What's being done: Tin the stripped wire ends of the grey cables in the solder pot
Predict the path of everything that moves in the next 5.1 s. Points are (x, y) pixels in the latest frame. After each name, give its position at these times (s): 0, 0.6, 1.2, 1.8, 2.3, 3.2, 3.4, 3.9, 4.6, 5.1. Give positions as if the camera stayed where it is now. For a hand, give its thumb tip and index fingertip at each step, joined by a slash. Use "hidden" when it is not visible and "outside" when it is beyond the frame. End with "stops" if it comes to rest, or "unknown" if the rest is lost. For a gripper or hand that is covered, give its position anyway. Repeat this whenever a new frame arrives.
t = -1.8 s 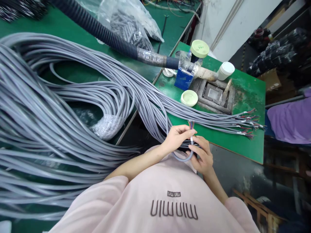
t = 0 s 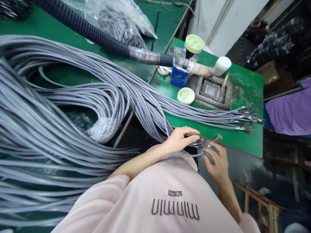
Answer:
grey cable with stripped wire ends: hidden hidden (206, 139) (194, 141) (194, 140) (192, 143) (191, 143) (192, 143) (196, 139) (199, 137)
left hand: (200, 136)/(201, 135) (193, 121)/(194, 119) (195, 137)/(198, 133) (198, 133)/(193, 133) (196, 127)/(190, 128) (190, 130)/(188, 130) (190, 131)/(188, 131) (190, 134)/(190, 134) (195, 131)/(191, 129) (198, 133)/(196, 131)
right hand: (204, 155)/(203, 150) (185, 155)/(182, 149) (203, 145)/(196, 143) (192, 143)/(185, 144) (192, 142)/(185, 143) (192, 145)/(184, 148) (191, 145)/(183, 149) (192, 143)/(184, 148) (195, 139)/(196, 127) (198, 133)/(195, 126)

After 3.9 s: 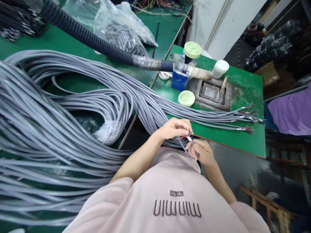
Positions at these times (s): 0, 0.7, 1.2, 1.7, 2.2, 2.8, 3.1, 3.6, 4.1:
grey cable with stripped wire ends: (193, 144) (197, 139) (200, 138) (204, 136) (210, 132) (205, 122) (205, 122) (220, 114) (218, 114)
left hand: (190, 134)/(191, 135) (196, 131)/(191, 130) (198, 133)/(196, 132) (195, 128)/(191, 129) (181, 119)/(181, 120) stops
right hand: (194, 144)/(186, 149) (196, 140)/(196, 128) (199, 134)/(195, 127) (201, 129)/(198, 132) (203, 104)/(204, 113) (188, 95)/(191, 98) (188, 94)/(192, 98) (216, 90)/(218, 93) (215, 92)/(217, 94)

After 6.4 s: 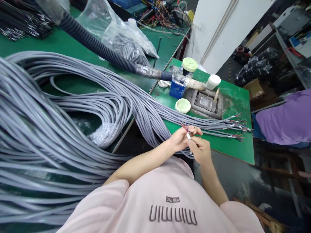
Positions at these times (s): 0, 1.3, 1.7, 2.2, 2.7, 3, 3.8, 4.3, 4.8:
grey cable with stripped wire ends: (190, 140) (192, 145) (192, 145) (188, 139) (208, 127) (211, 111) (199, 95) (197, 96) (213, 92)
left hand: (194, 128)/(193, 133) (196, 137)/(197, 143) (194, 135)/(195, 141) (187, 126)/(190, 129) (180, 123)/(182, 124) (172, 121)/(174, 120) (174, 124)/(175, 122) (174, 124)/(175, 122) (172, 124)/(172, 118)
right hand: (190, 140)/(188, 148) (201, 123)/(199, 127) (193, 125)/(192, 126) (196, 136)/(191, 130) (201, 123)/(197, 117) (201, 105)/(197, 105) (187, 92)/(186, 97) (185, 93)/(185, 98) (209, 86)/(209, 91)

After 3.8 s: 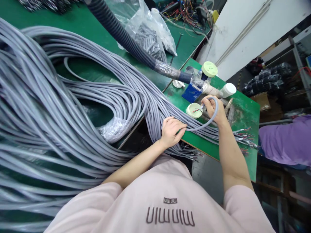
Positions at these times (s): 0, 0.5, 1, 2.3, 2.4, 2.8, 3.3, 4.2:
grey cable with stripped wire ends: (216, 104) (214, 104) (231, 103) (226, 100) (233, 104) (223, 153) (207, 166) (205, 165)
left hand: (185, 129)/(187, 127) (185, 129)/(187, 127) (183, 129)/(184, 123) (183, 130)/(185, 125) (183, 130)/(184, 125) (202, 145)/(205, 144) (205, 144)/(201, 151) (204, 142)/(199, 150)
right hand: (204, 99)/(201, 103) (201, 99)/(199, 103) (228, 96)/(226, 100) (228, 98)/(225, 103) (233, 100)/(227, 103) (215, 151)/(218, 145) (200, 164)/(202, 159) (199, 164)/(202, 157)

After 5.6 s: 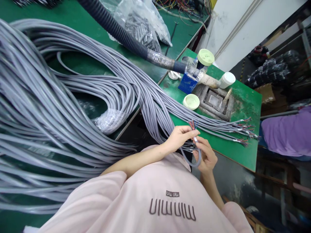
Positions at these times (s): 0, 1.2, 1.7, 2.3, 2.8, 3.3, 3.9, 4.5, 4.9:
grey cable with stripped wire ends: (200, 153) (197, 153) (192, 149) (186, 149) (196, 147) (205, 130) (205, 120) (215, 117) (219, 117)
left hand: (200, 132)/(195, 138) (200, 138)/(197, 140) (195, 133)/(192, 129) (193, 132)/(188, 130) (192, 131)/(189, 131) (189, 125)/(189, 122) (187, 127)/(188, 126) stops
right hand: (194, 151)/(196, 145) (200, 140)/(188, 154) (196, 141)/(188, 150) (188, 140)/(182, 148) (193, 132)/(191, 132) (201, 111)/(203, 116) (196, 100)/(198, 102) (211, 98)/(213, 101) (221, 102)/(222, 104)

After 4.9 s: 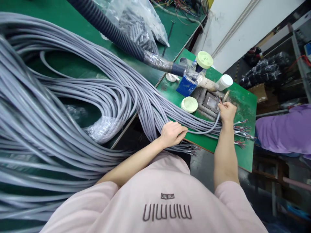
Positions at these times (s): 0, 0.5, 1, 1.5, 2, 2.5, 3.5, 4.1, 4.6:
grey cable with stripped wire ends: (217, 120) (215, 120) (217, 120) (214, 171) hidden hidden hidden hidden hidden
grey cable with stripped wire ends: hidden hidden hidden hidden hidden hidden (235, 156) (204, 150) (202, 149)
left hand: (186, 132)/(187, 131) (186, 132)/(186, 131) (186, 131)/(186, 131) (191, 134)/(191, 131) (191, 137)/(193, 129) (193, 136)/(190, 131) (198, 158)/(196, 152) (208, 147)/(200, 146) (201, 133)/(195, 135)
right hand: (219, 104)/(220, 107) (218, 105)/(218, 107) (220, 104)/(222, 106) (229, 170)/(222, 170) (189, 162)/(185, 157) (185, 154)/(181, 150) (227, 155)/(217, 150) (200, 153)/(196, 152) (199, 151)/(197, 144)

